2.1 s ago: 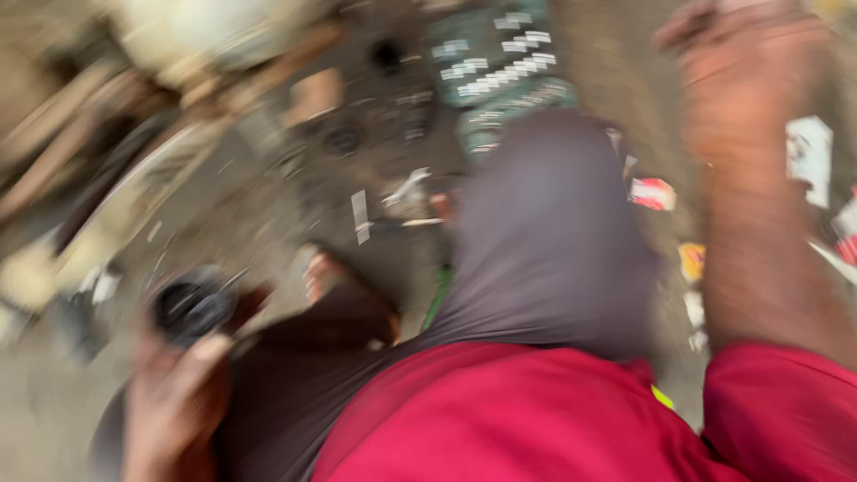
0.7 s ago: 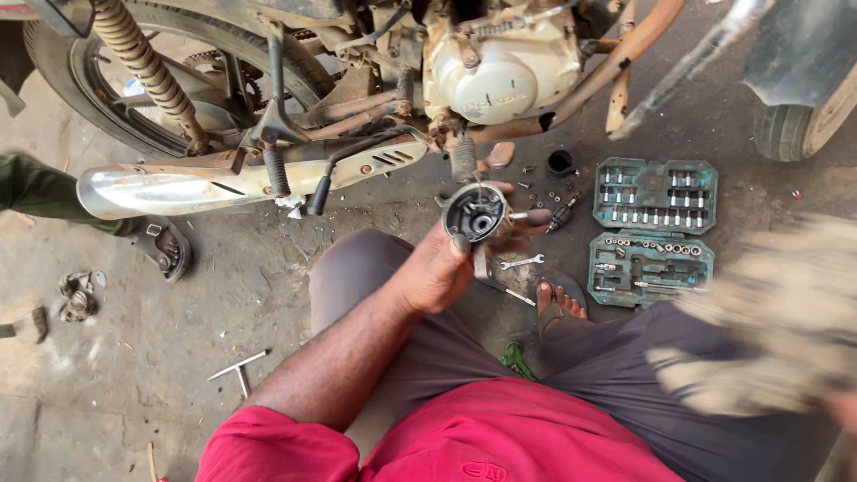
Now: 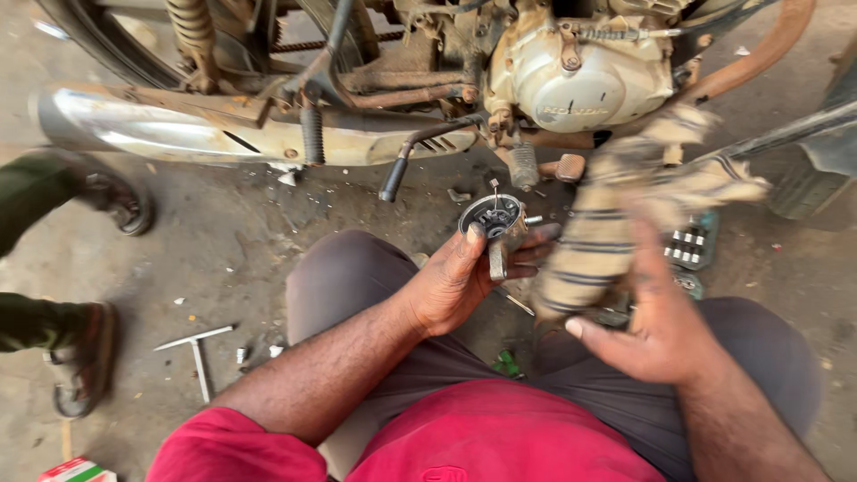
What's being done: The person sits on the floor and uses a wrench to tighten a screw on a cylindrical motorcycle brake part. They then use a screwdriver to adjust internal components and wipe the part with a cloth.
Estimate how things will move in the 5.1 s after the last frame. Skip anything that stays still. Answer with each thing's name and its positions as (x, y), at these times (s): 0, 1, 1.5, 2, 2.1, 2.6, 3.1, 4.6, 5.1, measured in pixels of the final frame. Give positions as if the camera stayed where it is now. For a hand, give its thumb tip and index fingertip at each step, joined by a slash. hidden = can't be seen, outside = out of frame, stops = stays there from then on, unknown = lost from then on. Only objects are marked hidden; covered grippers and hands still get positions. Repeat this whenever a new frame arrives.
cylindrical metal housing: (493, 221) (522, 208) (534, 203) (585, 291) (589, 284) (571, 298) (625, 252) (600, 299) (600, 279)
beige striped cloth: (619, 214) (535, 261) (534, 257) (493, 306) (492, 307) (483, 269) (508, 295) (470, 249) (508, 303)
left hand: (469, 230)/(522, 216) (536, 262)/(543, 242) (535, 211)/(541, 196) (572, 329)/(587, 265) (561, 298)/(582, 248) (483, 199)/(527, 225) (550, 312)/(562, 294) (487, 233)/(505, 222) (551, 304)/(563, 274)
right hand: (581, 327)/(632, 204) (543, 322)/(519, 293) (531, 313)/(527, 305) (591, 337)/(571, 242) (593, 324)/(583, 241) (569, 343)/(559, 279) (614, 289)/(611, 233) (573, 342)/(600, 264) (562, 312)/(619, 252)

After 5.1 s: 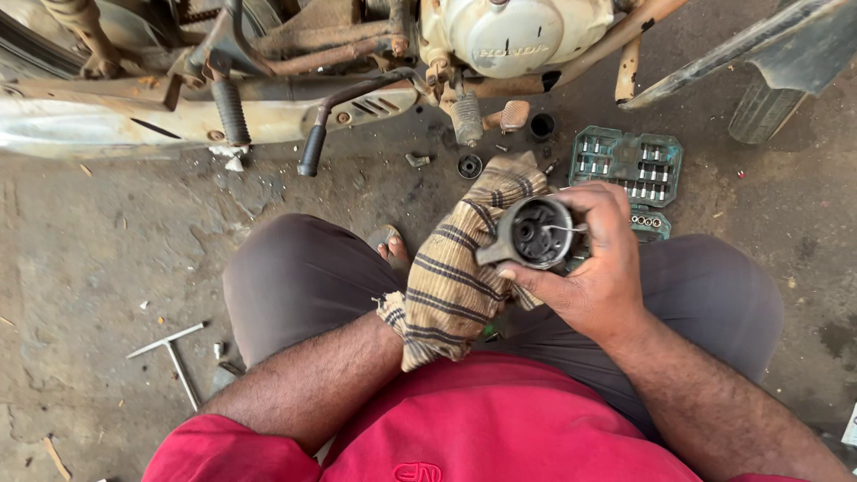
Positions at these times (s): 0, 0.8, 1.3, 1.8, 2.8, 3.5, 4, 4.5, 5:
cylindrical metal housing: (538, 233) (502, 238) (499, 248) (503, 241) (496, 248) (504, 262) (516, 266) stops
beige striped cloth: (458, 268) (460, 269) (452, 267) (458, 271) (443, 268) (451, 261) (473, 261) stops
left hand: (501, 264)/(512, 231) (481, 251)/(482, 214) (488, 259)/(482, 220) (481, 238)/(487, 200) (484, 241)/(492, 209) (503, 267)/(519, 230) (510, 274)/(520, 242) (509, 267)/(516, 227) (508, 263)/(510, 232)
right hand: (503, 273)/(554, 201) (527, 244)/(518, 233) (525, 256)/(518, 248) (536, 250)/(516, 250) (532, 264)/(519, 271) (532, 254)/(544, 254) (548, 252)/(549, 254) (543, 245)/(542, 254) (529, 248)/(534, 258)

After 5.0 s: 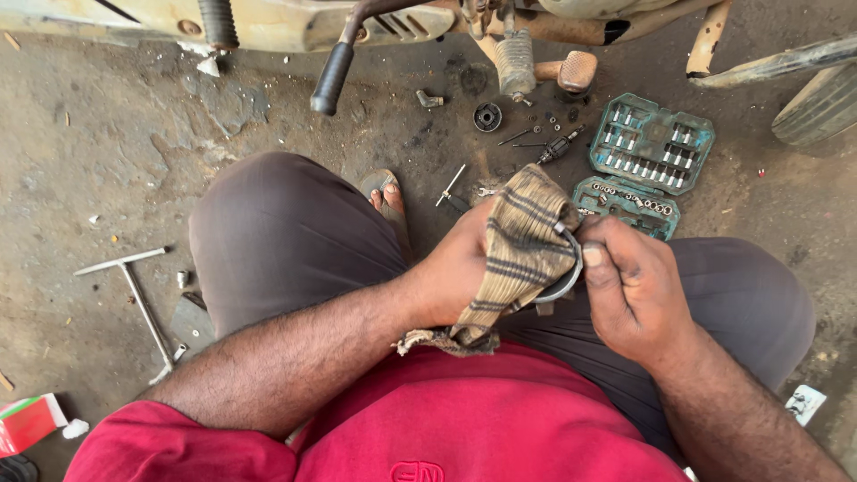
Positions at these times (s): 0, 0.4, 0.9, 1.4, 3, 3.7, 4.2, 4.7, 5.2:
cylindrical metal housing: (560, 268) (569, 249) (543, 261) (399, 172) (426, 200) (370, 222) (367, 220) (389, 229) (367, 223)
beige striped cloth: (516, 254) (497, 262) (481, 258) (379, 221) (383, 182) (324, 197) (319, 199) (348, 201) (331, 199)
left hand: (562, 265)/(566, 225) (527, 264)/(543, 231) (499, 235)/(519, 227) (418, 209)/(408, 165) (477, 155)/(488, 105) (375, 192)/(384, 139) (382, 196)/(401, 146) (379, 200)/(393, 181) (343, 180)/(359, 156)
right hand: (588, 249)/(586, 259) (627, 220)/(599, 231) (515, 276)/(503, 239) (564, 249)/(559, 209) unknown

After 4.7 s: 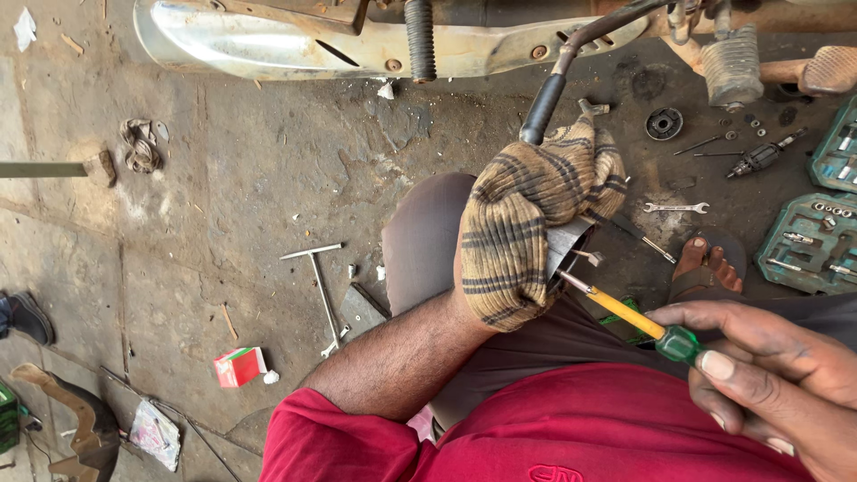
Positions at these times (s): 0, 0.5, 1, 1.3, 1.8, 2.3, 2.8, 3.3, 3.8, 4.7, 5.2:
cylindrical metal housing: (565, 252) (554, 248) (550, 239) (549, 232) (572, 228) (577, 216) stops
green and yellow screwdriver: (669, 339) (651, 333) (637, 322) (601, 291) (699, 308) (722, 286) (728, 294) (723, 321) (702, 313) (696, 303) (693, 310)
left hand: (557, 222)/(573, 203) (533, 206)/(551, 182) (551, 198)/(569, 174) (562, 194)/(579, 176) (567, 179)/(588, 170) (554, 179)/(587, 167) (536, 169)/(588, 168) (542, 173)/(588, 172) (549, 176)/(588, 174) (555, 176)/(582, 172) (562, 180)/(583, 170)
right hand: (710, 353)/(672, 319) (661, 357)/(636, 306) (637, 333)/(610, 294) (640, 345)/(610, 288) (723, 355)/(736, 307) (848, 331)/(825, 303) (788, 355)/(817, 315) (767, 368)/(810, 332) (736, 350)/(778, 314) (751, 378)/(743, 323) (715, 368)/(744, 312)

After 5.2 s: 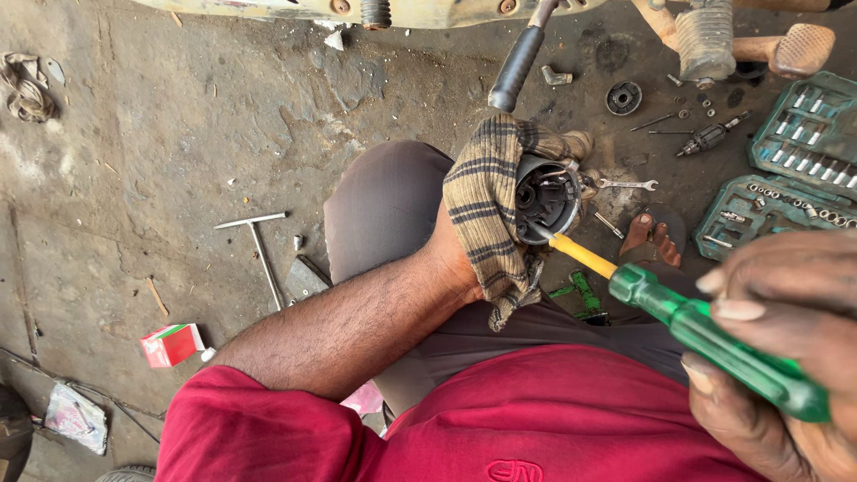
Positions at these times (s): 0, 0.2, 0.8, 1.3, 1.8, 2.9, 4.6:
cylindrical metal housing: (546, 199) (551, 202) (553, 205) (567, 200) (578, 201) (569, 218) (559, 163)
beige striped cloth: (487, 209) (491, 209) (493, 212) (517, 209) (533, 204) (528, 215) (526, 171)
left hand: (530, 154)/(553, 144) (549, 173)/(564, 148) (562, 187)/(571, 146) (536, 162)/(552, 143) (549, 188)/(563, 162) (528, 175)/(554, 172) (516, 123)/(516, 141)
right hand: (682, 362)/(717, 306) (697, 334)/(734, 305) (661, 362)/(759, 319) (702, 350)/(759, 302) (696, 345)/(714, 303) (687, 376)/(715, 324) unknown

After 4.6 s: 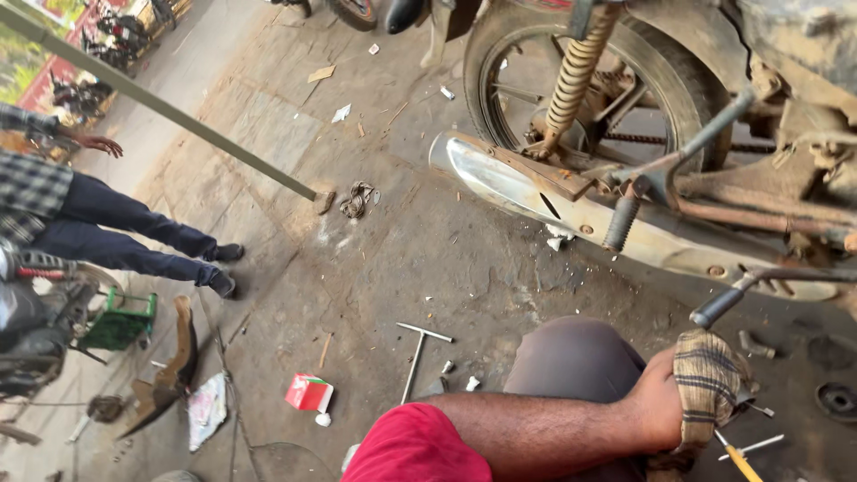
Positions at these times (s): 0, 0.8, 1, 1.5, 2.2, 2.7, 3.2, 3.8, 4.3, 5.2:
cylindrical metal housing: (741, 399) (688, 419) (688, 415) (701, 421) (781, 425) (772, 445) (771, 436) (781, 460) (787, 473) outside
beige striped cloth: (704, 391) (648, 407) (651, 405) (669, 407) (721, 405) (702, 424) (747, 450) (794, 445) (797, 461) (768, 474)
green and yellow screwdriver: hidden outside outside outside outside outside (836, 395) hidden hidden hidden
left hand: (704, 350)/(701, 362) (648, 388)/(667, 376) (645, 366)/(677, 367) (683, 376)/(714, 378) (797, 399)/(822, 402) (763, 446)/(788, 405) (773, 410)/(804, 405) (750, 404)/(781, 413) (691, 377)/(795, 414) (753, 450)/(785, 445)

